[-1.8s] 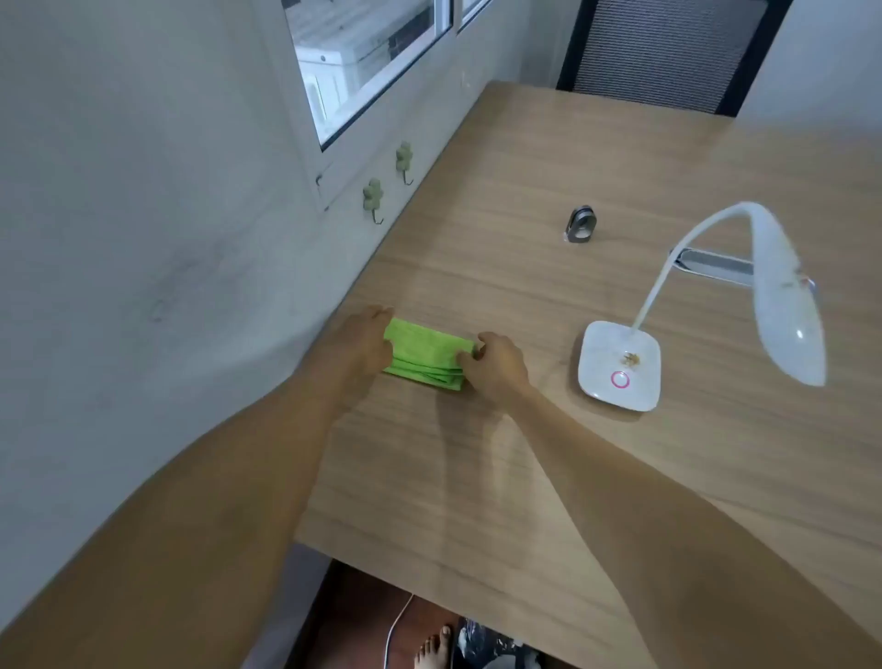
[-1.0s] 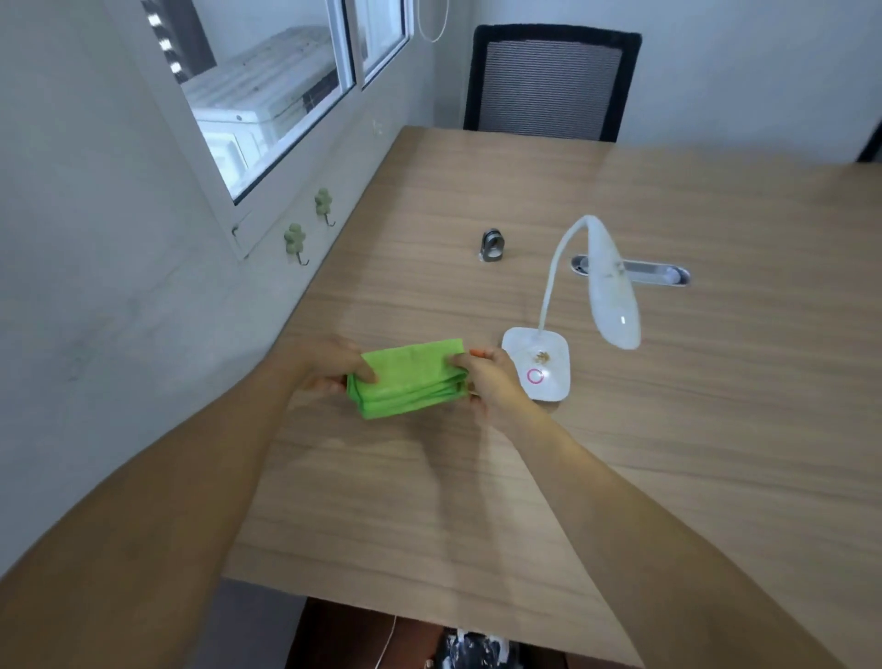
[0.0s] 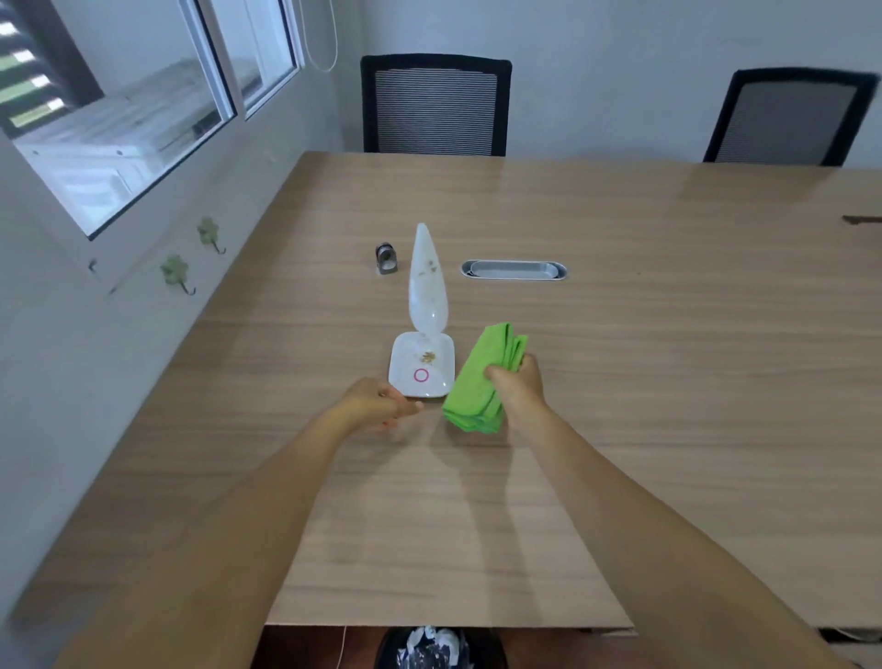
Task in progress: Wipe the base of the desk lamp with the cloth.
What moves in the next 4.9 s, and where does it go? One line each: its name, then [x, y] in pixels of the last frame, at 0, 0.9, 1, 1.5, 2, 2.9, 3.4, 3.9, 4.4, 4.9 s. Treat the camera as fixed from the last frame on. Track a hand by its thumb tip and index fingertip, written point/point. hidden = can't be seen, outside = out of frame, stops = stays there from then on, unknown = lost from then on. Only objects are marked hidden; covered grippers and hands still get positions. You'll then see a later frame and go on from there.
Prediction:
green folded cloth: [484, 378] [436, 366] [436, 378] [420, 373] [427, 358] [428, 380] [415, 396] [421, 382] [439, 353] [454, 366]
left hand: [422, 406]/[408, 409] [392, 388]/[392, 354] [393, 389]/[393, 355] [394, 391]/[393, 359] [394, 390]/[393, 358] [394, 389]/[393, 356] [393, 393]/[392, 358] [393, 391]/[392, 357] [352, 388]/[340, 362] [349, 390]/[339, 364]
right hand: [485, 372]/[497, 361] [466, 383]/[438, 359] [470, 387]/[441, 366] [444, 382]/[421, 367] [455, 370]/[430, 347] [457, 386]/[431, 368] [437, 411]/[414, 387] [444, 397]/[419, 377] [448, 333]/[452, 333] [459, 343]/[463, 334]

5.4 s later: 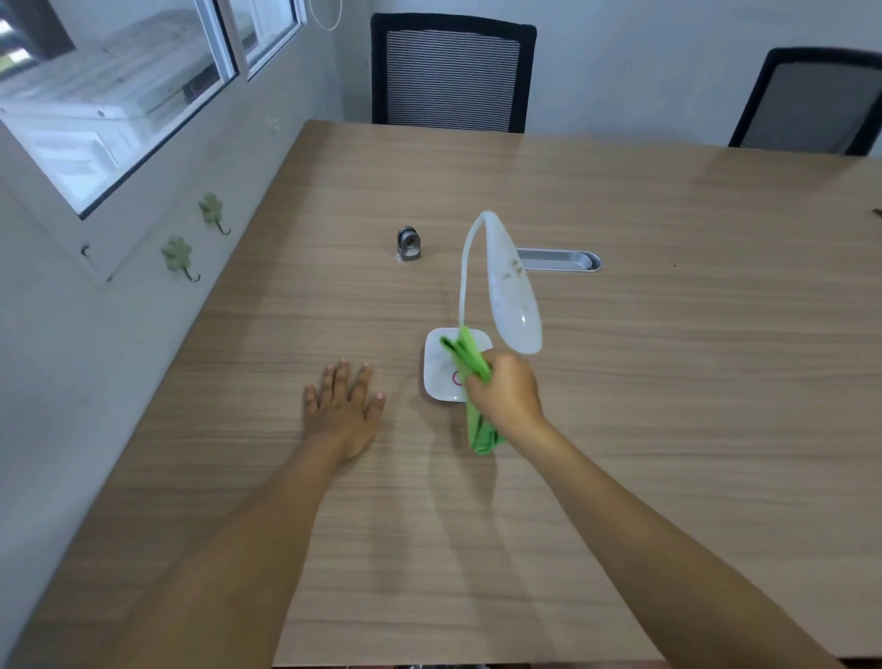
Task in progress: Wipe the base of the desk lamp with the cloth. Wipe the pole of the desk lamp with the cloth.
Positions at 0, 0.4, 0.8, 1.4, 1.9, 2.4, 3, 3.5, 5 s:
green folded cloth: [475, 390] [423, 331] [409, 347] [434, 359] [471, 361] [499, 387] [504, 392] [508, 406] [515, 379]
left hand: [378, 392]/[363, 362] [348, 405]/[337, 375] [344, 407]/[332, 375] [348, 405]/[338, 374] [369, 389]/[358, 361] [440, 384]/[438, 354] [463, 415]/[461, 344] [464, 395]/[470, 398] [506, 211]/[507, 220]
right hand: [476, 378]/[475, 381] [439, 350]/[437, 341] [422, 327]/[421, 319] [443, 344]/[448, 336] [480, 359]/[480, 351] [531, 386]/[510, 371] [532, 396]/[505, 388] [529, 419]/[494, 398] [609, 375]/[547, 358]

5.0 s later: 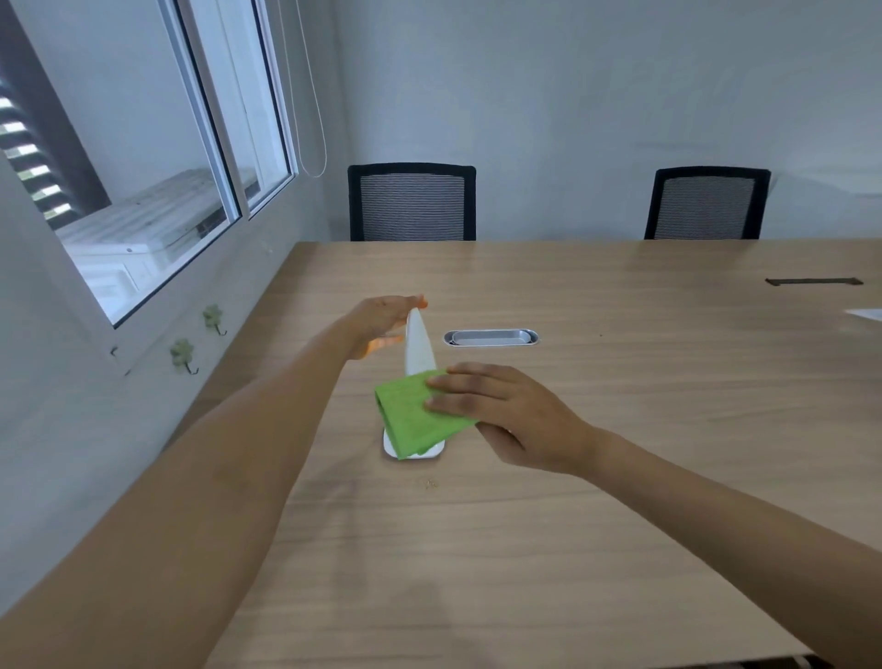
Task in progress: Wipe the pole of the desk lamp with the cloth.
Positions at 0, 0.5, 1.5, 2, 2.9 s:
green folded cloth: [418, 411] [409, 355] [422, 397] [423, 489] [345, 465]
left hand: [424, 301]/[429, 308] [422, 301]/[428, 310] [424, 300]/[427, 308] [375, 337]/[376, 344] [306, 469]/[295, 469]
right hand: [484, 404]/[438, 394] [472, 364]/[425, 353] [480, 407]/[438, 393] [477, 485]/[452, 476] [380, 462]/[368, 446]

